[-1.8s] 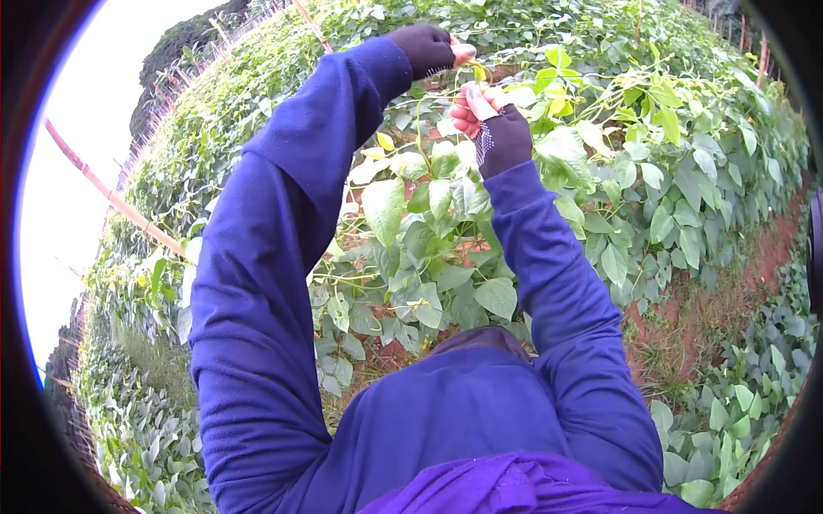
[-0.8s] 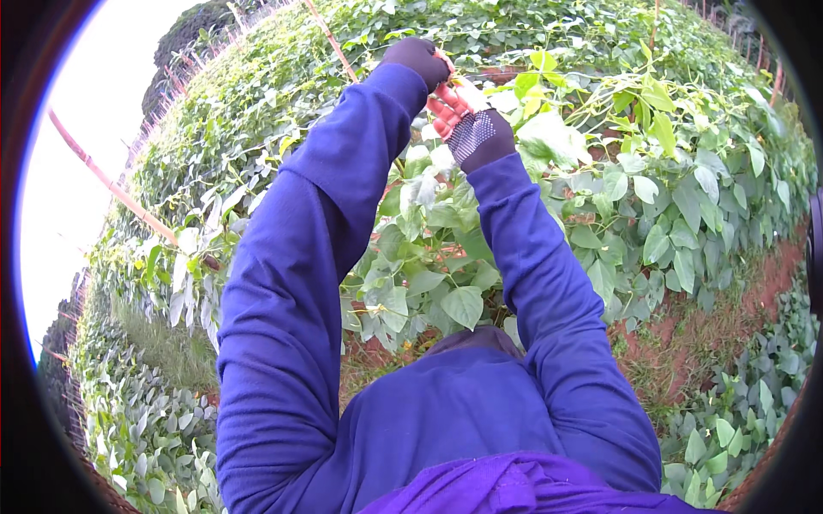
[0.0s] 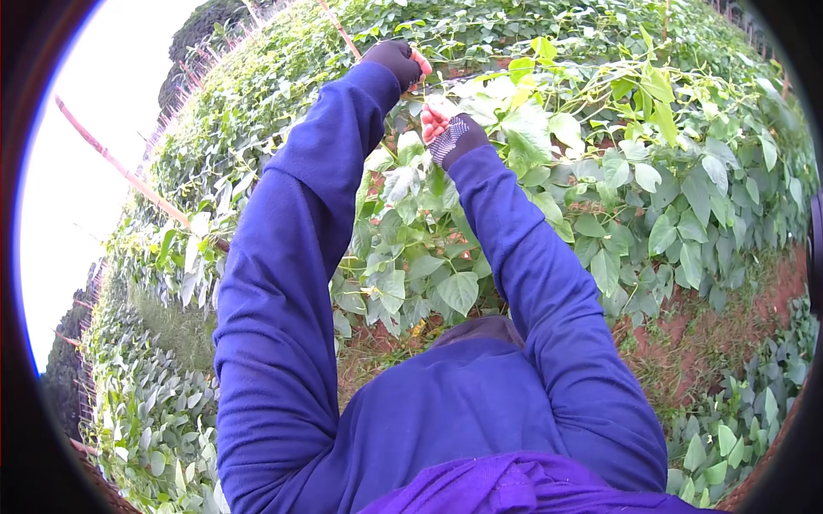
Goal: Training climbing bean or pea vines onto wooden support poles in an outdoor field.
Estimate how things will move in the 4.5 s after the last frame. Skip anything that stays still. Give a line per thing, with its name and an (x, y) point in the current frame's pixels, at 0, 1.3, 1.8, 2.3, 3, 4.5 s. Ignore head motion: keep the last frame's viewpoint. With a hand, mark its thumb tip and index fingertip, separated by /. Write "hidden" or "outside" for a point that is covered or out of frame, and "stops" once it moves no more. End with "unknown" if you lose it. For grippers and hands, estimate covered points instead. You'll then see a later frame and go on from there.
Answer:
thin bean vine shoot: (423, 90) (433, 74) (460, 79) hidden hidden hidden
left hand: (419, 74)/(428, 70) (427, 70)/(433, 59) (430, 85)/(456, 76) (404, 278)/(419, 254) (230, 403)/(227, 393) (171, 364)/(171, 363)
right hand: (433, 100)/(431, 97) (425, 80)/(420, 65) (442, 193)/(429, 171) (392, 322)/(379, 310) (256, 367)/(256, 367) (173, 320)/(174, 322)

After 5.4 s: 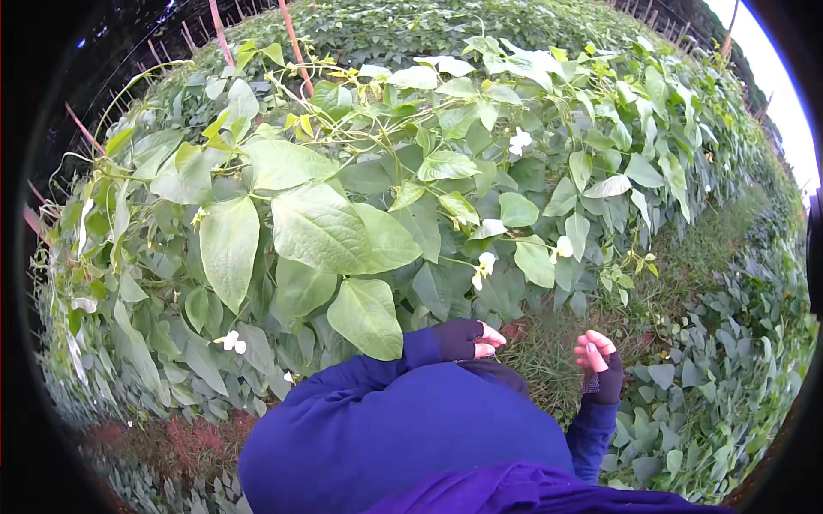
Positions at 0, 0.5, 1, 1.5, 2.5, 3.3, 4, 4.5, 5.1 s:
bean vine shoot with small yellow-green leaves: (337, 122) (337, 122) (325, 60) (443, 218) (321, 199) (345, 198) (348, 264) (366, 190) (303, 226)
bean vine with large leaves: (315, 218) (315, 218) (315, 218) (296, 231) (331, 277) (322, 265) (349, 297) (352, 276) (346, 278)
left hand: (490, 351)/(502, 342) (434, 397)/(426, 380) (427, 417)/(415, 395) (217, 120)/(219, 110) (268, 219)/(259, 201) (203, 214)/(231, 190) (207, 234)/(243, 216) (228, 261)/(263, 221) (262, 263)/(273, 210)
right hand: (593, 345)/(591, 333) (392, 38)/(381, 33) (339, 56)/(327, 55) (480, 210)/(468, 213) (342, 209)/(315, 197) (342, 179)/(321, 164) (381, 269)/(345, 277) (356, 220)/(334, 206) (290, 249)/(252, 192)

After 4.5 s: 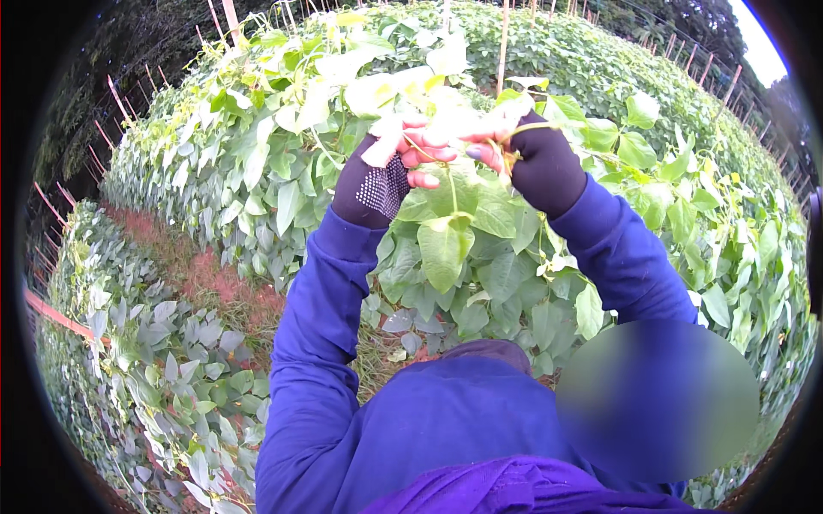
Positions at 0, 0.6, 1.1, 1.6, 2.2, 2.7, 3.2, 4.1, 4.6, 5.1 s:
bean vine shoot with small yellow-green leaves: (495, 144) (442, 142) (465, 137) (483, 76) (545, 34) (558, 37) (561, 59) (521, 46) (529, 59) (529, 59)
bean vine shoot with long curved tip: hidden hidden hidden hidden outside (380, 25) hidden hidden outside (430, 2)
bean vine with large leaves: (450, 206) (448, 197) (442, 189) (451, 155) stops
left hand: (388, 123)/(422, 122) (415, 128)/(437, 111) (400, 106)/(410, 92) (352, 15)/(379, 9) (373, 122)/(401, 93) (387, 17)/(396, 0) (460, 14)/outside outside (450, 17)/(447, 11) (428, 23)/outside
right hand: (479, 154)/(471, 137) (425, 151)/(420, 109) (446, 121)/(422, 95) (451, 31)/(450, 25) outside outside outside outside outside outside

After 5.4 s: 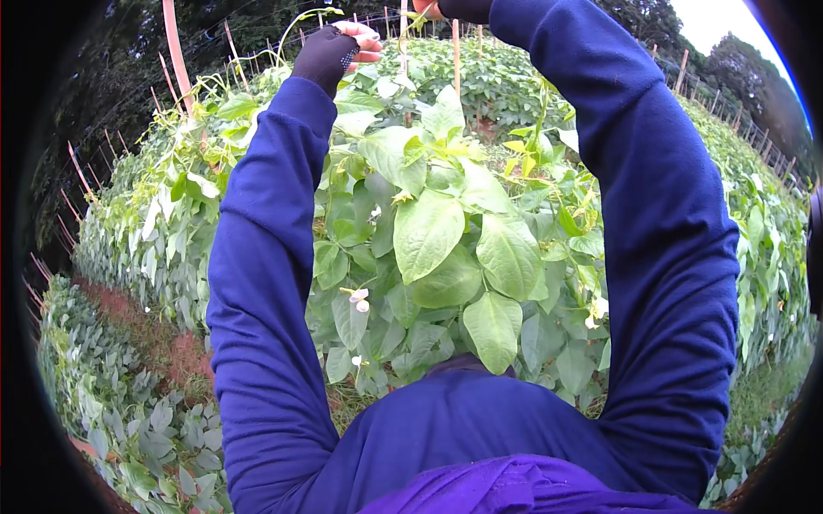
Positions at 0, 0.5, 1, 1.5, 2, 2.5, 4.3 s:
bean vine shoot with small yellow-green leaves: (543, 109) (542, 114) (525, 119) hidden hidden hidden hidden
bean vine shoot with long curved tip: (337, 26) (382, 75) (381, 72) (336, 101) (304, 95) (300, 100) (310, 100)
left hand: (375, 40)/(375, 39) (391, 73)/(393, 66) (395, 57)/(397, 42) (278, 16)/outside (286, 90)/(291, 77) (283, 78)/(291, 68) (266, 51)/(265, 47)
right hand: (431, 16)/(425, 10) outside outside (314, 86)/(315, 87) (320, 59)/(321, 60) (303, 90)/(312, 93) (489, 118)/(449, 75)

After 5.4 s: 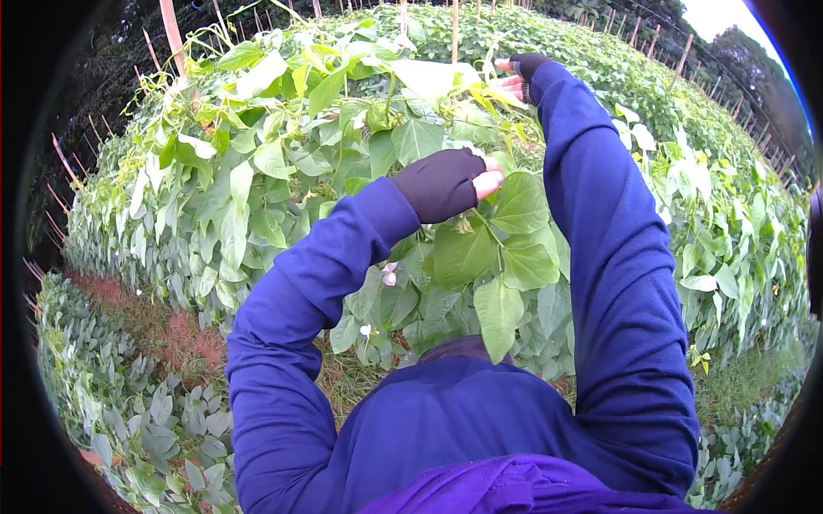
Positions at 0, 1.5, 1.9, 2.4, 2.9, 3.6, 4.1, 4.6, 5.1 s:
bean vine with large leaves: (482, 199) (444, 206) (462, 191) (462, 184) (455, 180) (456, 172) (460, 180) (468, 193) (465, 182)
left hand: (491, 189)/(499, 185) (455, 151)/(464, 126) (418, 136)/(439, 97) (404, 121)/(421, 82) (382, 102)/(393, 77) (357, 98)/(362, 67) (287, 255)/(278, 221) (275, 336)/(265, 317) (297, 348)/(289, 331)
right hand: (498, 64)/(497, 72) (492, 123)/(489, 125) (485, 111)/(488, 103) (446, 103)/(436, 97) (447, 116)/(432, 100) (426, 55)/(425, 60) (409, 82)/(414, 84) (377, 64)/(380, 67) (360, 71)/(370, 79)

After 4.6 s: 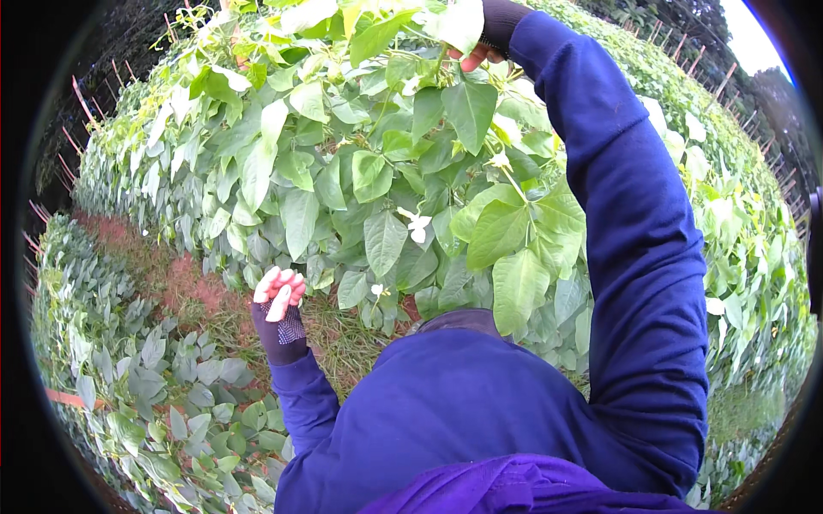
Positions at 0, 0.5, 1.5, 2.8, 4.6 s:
bean vine with large leaves: (502, 164) (499, 155) (577, 197) stops
bean vine shoot with long tendril: hidden hidden (670, 184) (639, 59) (626, 110)
left hand: (283, 288)/(274, 268) (304, 304)/(297, 285) (525, 311)/(545, 300) (645, 42)/(621, 16) (602, 126)/(597, 110)
right hand: (430, 22)/(429, 26) (408, 27)/(416, 37) (676, 191)/(672, 176) (637, 42)/(633, 43) (658, 85)/(654, 87)

